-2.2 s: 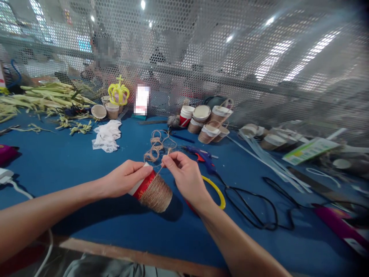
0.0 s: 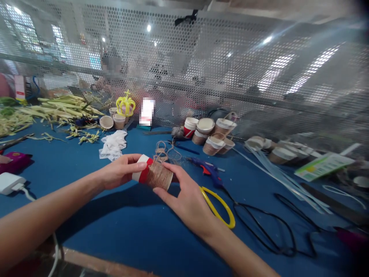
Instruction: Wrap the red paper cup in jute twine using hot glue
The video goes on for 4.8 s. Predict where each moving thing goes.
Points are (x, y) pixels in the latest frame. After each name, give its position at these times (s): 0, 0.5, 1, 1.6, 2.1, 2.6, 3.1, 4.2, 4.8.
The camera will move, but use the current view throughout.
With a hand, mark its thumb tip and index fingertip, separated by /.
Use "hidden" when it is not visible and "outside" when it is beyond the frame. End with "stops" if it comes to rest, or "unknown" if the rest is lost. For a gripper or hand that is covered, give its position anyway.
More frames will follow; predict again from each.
red paper cup partly wrapped in twine: (153, 174) (153, 182) (154, 184) (155, 183) (156, 193) (152, 189) (153, 188) (147, 186) (147, 187)
blue hot glue gun: (209, 168) (209, 168) (209, 168) (209, 168) (209, 168) (208, 167) (207, 166) (188, 199) (187, 200)
left hand: (149, 165)/(152, 165) (153, 176)/(157, 175) (151, 188)/(157, 178) (151, 188)/(155, 181) (157, 192)/(156, 191) (153, 170)/(155, 184) (154, 172)/(158, 185) (152, 166)/(153, 183) (152, 166)/(152, 183)
right hand: (158, 187)/(162, 165) (162, 195)/(160, 178) (164, 196)/(159, 179) (160, 198)/(158, 177) (157, 179)/(149, 174) (191, 152)/(192, 160) (209, 171)/(210, 169) (181, 204)/(180, 208) (180, 206)/(178, 207)

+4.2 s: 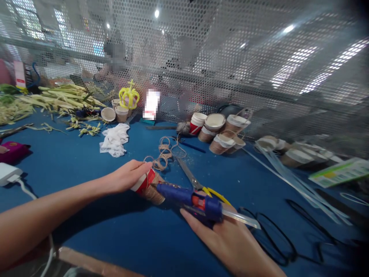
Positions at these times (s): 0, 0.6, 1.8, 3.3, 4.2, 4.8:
blue hot glue gun: (193, 202) (192, 203) (198, 200) (201, 197) (192, 211) (199, 197)
left hand: (155, 164)/(156, 183) (155, 164)/(155, 182) (155, 168)/(154, 187) (156, 171)/(154, 190) (155, 167)/(155, 187) (155, 169)/(151, 189)
right hand: (186, 207)/(184, 212) (184, 210)/(182, 209) (188, 206)/(185, 205) (193, 206)/(189, 214) (187, 219)/(183, 221) (195, 210)/(184, 204)

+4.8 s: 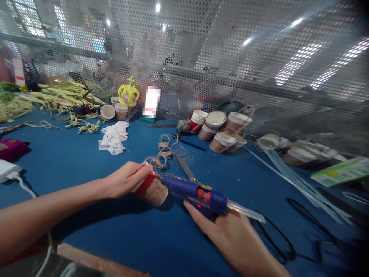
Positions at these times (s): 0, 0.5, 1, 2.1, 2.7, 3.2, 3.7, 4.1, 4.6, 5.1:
red paper cup partly wrapped in twine: (151, 187) (150, 185) (151, 188) (152, 189) (154, 192) (154, 193) (156, 202) (156, 202) (157, 203) (156, 194)
blue hot glue gun: (198, 195) (191, 208) (198, 191) (222, 159) (221, 169) stops
left hand: (153, 166)/(150, 186) (154, 165)/(156, 187) (153, 166)/(151, 187) (155, 170)/(149, 189) (153, 175)/(142, 188) (156, 174)/(152, 186) (157, 178)/(152, 192) (156, 179)/(153, 194) (155, 182)/(149, 198) (154, 172)/(152, 186)
right hand: (194, 208)/(183, 201) (185, 213)/(181, 217) (189, 197)/(183, 198) (220, 160)/(225, 174) (146, 162)/(143, 170) (162, 167)/(160, 174) (164, 170)/(164, 176) (165, 173)/(165, 182) (163, 175)/(165, 186) (167, 166)/(160, 175)

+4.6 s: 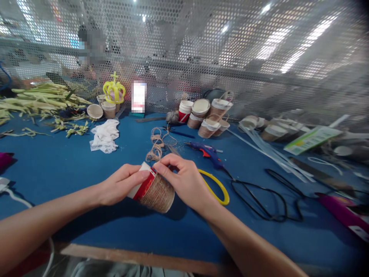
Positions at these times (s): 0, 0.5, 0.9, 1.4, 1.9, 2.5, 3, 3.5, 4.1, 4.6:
red paper cup partly wrapped in twine: (153, 190) (151, 183) (148, 166) (149, 165) (149, 164) (147, 164) (147, 170) (151, 174) (158, 167) (158, 169)
left hand: (150, 172)/(145, 188) (148, 163)/(147, 177) (147, 165)/(152, 160) (146, 170)/(153, 161) (146, 170)/(152, 161) (146, 157)/(150, 159) (151, 161)/(152, 166) (151, 164)/(152, 172) (139, 153)/(139, 153) (140, 149)/(139, 150)
right hand: (156, 164)/(159, 174) (160, 156)/(154, 165) (155, 161)/(153, 155) (155, 162)/(154, 155) (154, 162)/(155, 154) (152, 175)/(154, 157) (154, 182)/(151, 166) (150, 185)/(152, 163) (157, 176)/(161, 157) (158, 178)/(160, 158)

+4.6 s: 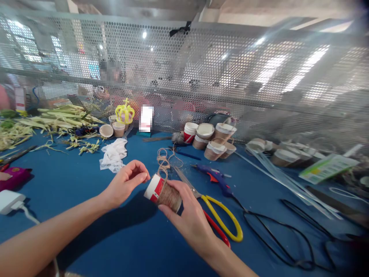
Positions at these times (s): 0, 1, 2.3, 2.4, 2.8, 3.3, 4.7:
red paper cup partly wrapped in twine: (164, 194) (163, 195) (159, 186) (159, 186) (159, 186) (159, 186) (162, 202)
left hand: (147, 173)/(146, 174) (147, 174)/(143, 176) (157, 199)/(150, 203) (157, 200)/(150, 204) (158, 199)/(151, 203) (160, 199)/(152, 203) (157, 187)/(158, 197)
right hand: (164, 203)/(166, 183) (165, 206)/(165, 185) (161, 199)/(160, 207) (161, 199)/(161, 208) (161, 197)/(162, 207) (162, 199)/(163, 207) (170, 191)/(162, 185)

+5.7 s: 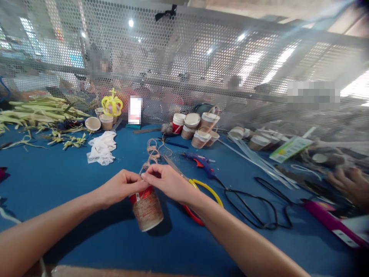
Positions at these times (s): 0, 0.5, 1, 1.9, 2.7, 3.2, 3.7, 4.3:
red paper cup partly wrapped in twine: (146, 208) (145, 182) (144, 184) (141, 181) (142, 182) stops
blue hot glue gun: (202, 162) (199, 159) (199, 148) (178, 186) (179, 187) (178, 191) (180, 189) (182, 184)
left hand: (150, 183)/(147, 197) (142, 171)/(137, 183) (142, 171)/(137, 186) (141, 167)/(142, 181) (139, 170)/(141, 184) (139, 172)/(137, 186) (138, 172)/(135, 187) (137, 175)/(130, 191)
right hand: (142, 176)/(144, 182) (196, 158)/(198, 156) (196, 157)/(196, 159) (170, 193)/(170, 193) (172, 197)/(173, 199) (174, 194)/(173, 201) (177, 194)/(173, 201) (175, 195)/(179, 202)

